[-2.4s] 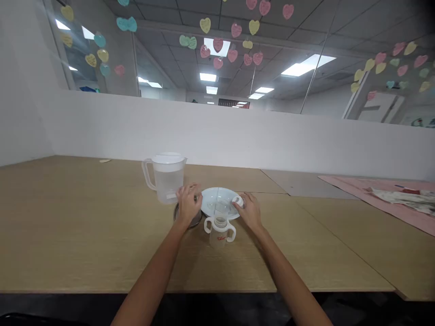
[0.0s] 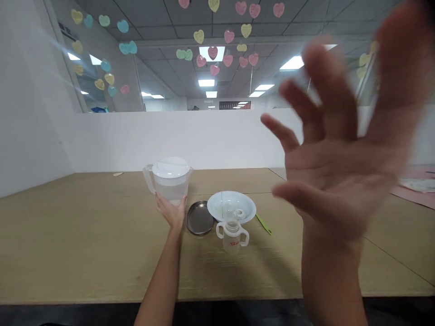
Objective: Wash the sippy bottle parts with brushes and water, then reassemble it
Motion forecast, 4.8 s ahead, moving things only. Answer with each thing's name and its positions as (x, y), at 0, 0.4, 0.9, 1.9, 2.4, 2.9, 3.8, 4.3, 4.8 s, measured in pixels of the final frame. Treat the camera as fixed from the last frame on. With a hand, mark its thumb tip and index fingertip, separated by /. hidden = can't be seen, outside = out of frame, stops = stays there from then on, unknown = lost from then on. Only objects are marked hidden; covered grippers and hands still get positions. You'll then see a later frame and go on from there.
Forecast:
translucent pitcher with white lid: hidden (189, 182) (195, 185) (197, 189) (194, 186) (185, 187) (169, 187) (171, 191) (171, 191)
yellow sponge brush with green handle: (260, 220) (260, 220) hidden hidden hidden hidden hidden hidden (258, 204)
right hand: (276, 169)/(334, 67) (257, 195)/(254, 193) (251, 201)/(248, 200) (251, 202)/(248, 202) (251, 202)/(248, 202) (251, 202)/(248, 203) (253, 211)/(253, 212) (252, 211)/(253, 212) (257, 207)/(255, 211)

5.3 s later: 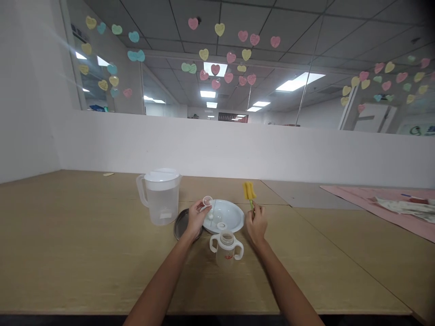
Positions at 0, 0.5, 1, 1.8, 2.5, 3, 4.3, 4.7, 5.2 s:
yellow sponge brush with green handle: (251, 201) (231, 208) (232, 209) (234, 207) (233, 223) (231, 208) (240, 207) (238, 212) (237, 219)
weighted straw with round top: (209, 206) (210, 208) (210, 208) (207, 203) (208, 202) (209, 207) (194, 207) (190, 213) (184, 222)
left hand: (212, 208)/(210, 202) (214, 208)/(213, 205) (212, 204)/(212, 208) (208, 202)/(208, 203) (210, 203)/(209, 201) (211, 204)/(210, 200) (192, 208)/(194, 205) (191, 214)/(194, 213) (216, 218)/(217, 219)
right hand: (252, 211)/(252, 202) (237, 214)/(234, 209) (237, 216)/(234, 214) (243, 218)/(236, 210) (239, 219)/(239, 224) (237, 213)/(235, 214) (249, 213)/(245, 209) (250, 214)/(244, 213) (248, 216)/(244, 218)

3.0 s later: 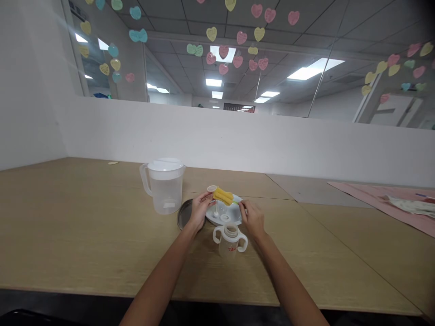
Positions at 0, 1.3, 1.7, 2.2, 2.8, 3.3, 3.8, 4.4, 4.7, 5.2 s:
yellow sponge brush with green handle: (235, 200) (243, 200) (242, 204) (241, 212) (238, 212) (237, 205) (237, 198) (234, 202) (232, 201) (231, 203)
weighted straw with round top: (213, 198) (197, 198) (193, 204) (188, 213) stops
clear plastic bottle cap: (221, 210) (221, 210) (221, 210) (217, 211) (219, 212) (220, 204) (222, 196) (221, 197) stops
left hand: (214, 196)/(214, 192) (195, 199)/(197, 196) (194, 204)/(197, 204) (219, 209)/(221, 210) (217, 213)/(222, 201) (220, 207)/(218, 198) (220, 203)/(217, 190) (219, 204)/(217, 191) stops
right hand: (241, 205)/(239, 207) (253, 205)/(249, 202) (254, 207)/(247, 205) (251, 209)/(247, 211) (248, 211)/(245, 211) (250, 208)/(242, 205) (248, 207)/(241, 200) (240, 208)/(240, 206) (242, 208)/(239, 207) (238, 209)/(241, 208)

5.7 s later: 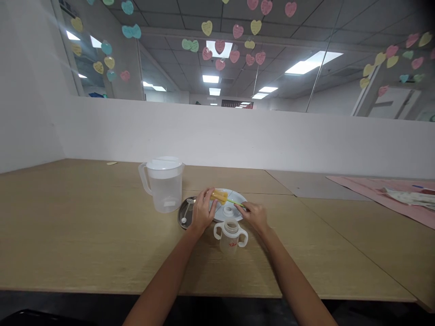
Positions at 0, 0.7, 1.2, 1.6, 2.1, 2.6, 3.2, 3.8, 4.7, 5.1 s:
yellow sponge brush with green handle: (230, 201) (230, 201) (234, 200) (237, 195) (241, 192) (240, 193) (239, 193) (231, 200) stops
clear plastic bottle cap: (217, 195) (214, 194) (216, 193) (198, 186) (194, 196) (197, 202) hidden hidden hidden hidden
clear silicone nipple: hidden hidden hidden (215, 205) (215, 205) (215, 205) (214, 205) (206, 194) stops
left hand: (215, 201)/(214, 189) (210, 201)/(210, 189) (214, 203)/(214, 190) (198, 192)/(191, 181) (196, 198)/(191, 191) (196, 204)/(199, 200) (217, 207)/(217, 209) (208, 195)/(205, 191) (207, 192)/(201, 194) (204, 193)/(203, 194)
right hand: (237, 206)/(242, 210) (237, 205)/(244, 215) (239, 204)/(245, 212) (242, 202)/(248, 210) (246, 199)/(250, 208) (245, 199)/(250, 208) (244, 200)/(249, 208) (237, 204)/(244, 211) stops

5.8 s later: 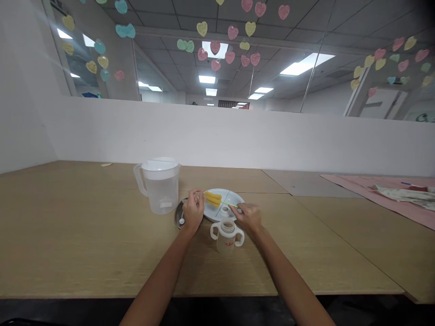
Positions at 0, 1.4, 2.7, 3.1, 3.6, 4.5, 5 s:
yellow sponge brush with green handle: (224, 203) (238, 199) (239, 205) (236, 203) (237, 197) (234, 201) (231, 203)
white screw collar ring: (226, 211) (226, 211) (213, 208) (208, 195) (217, 203) (213, 194) (211, 196)
clear silicone nipple: (200, 195) (187, 196) hidden hidden hidden hidden hidden
left hand: (201, 195)/(199, 193) (185, 197)/(190, 196) (217, 206)/(217, 206) (212, 199)/(211, 197) (220, 207)/(217, 191) (212, 199)/(209, 188) (209, 201)/(211, 191)
right hand: (231, 207)/(240, 213) (254, 199)/(249, 196) (254, 205)/(250, 205) (250, 206)/(245, 207) (250, 206)/(244, 205) (246, 208)/(240, 208) (242, 207)/(240, 209)

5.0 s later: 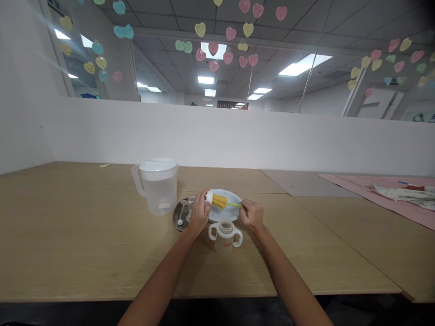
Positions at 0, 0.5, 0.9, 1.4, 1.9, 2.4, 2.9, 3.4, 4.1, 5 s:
yellow sponge brush with green handle: (230, 204) (230, 206) (230, 203) (236, 199) (233, 201) (234, 199) (243, 185) (229, 196) (223, 205) (246, 199)
clear sippy bottle with white handles: (225, 236) (225, 236) (225, 236) (225, 236) (225, 236) (228, 236) (202, 204) (197, 202) (204, 207) (187, 198)
white screw collar ring: (209, 197) (210, 198) (205, 195) (189, 201) (190, 209) (191, 218) stops
left hand: (207, 201)/(209, 192) (208, 201)/(209, 194) (203, 198)/(202, 190) (189, 203)/(191, 201) unknown
right hand: (240, 208)/(239, 210) (238, 205)/(240, 211) (240, 203)/(241, 211) (245, 201)/(244, 209) (243, 203)/(243, 210) (245, 202)/(243, 207) (249, 199)/(246, 192) (244, 203)/(238, 196) (236, 209)/(230, 203) (254, 209)/(252, 210)

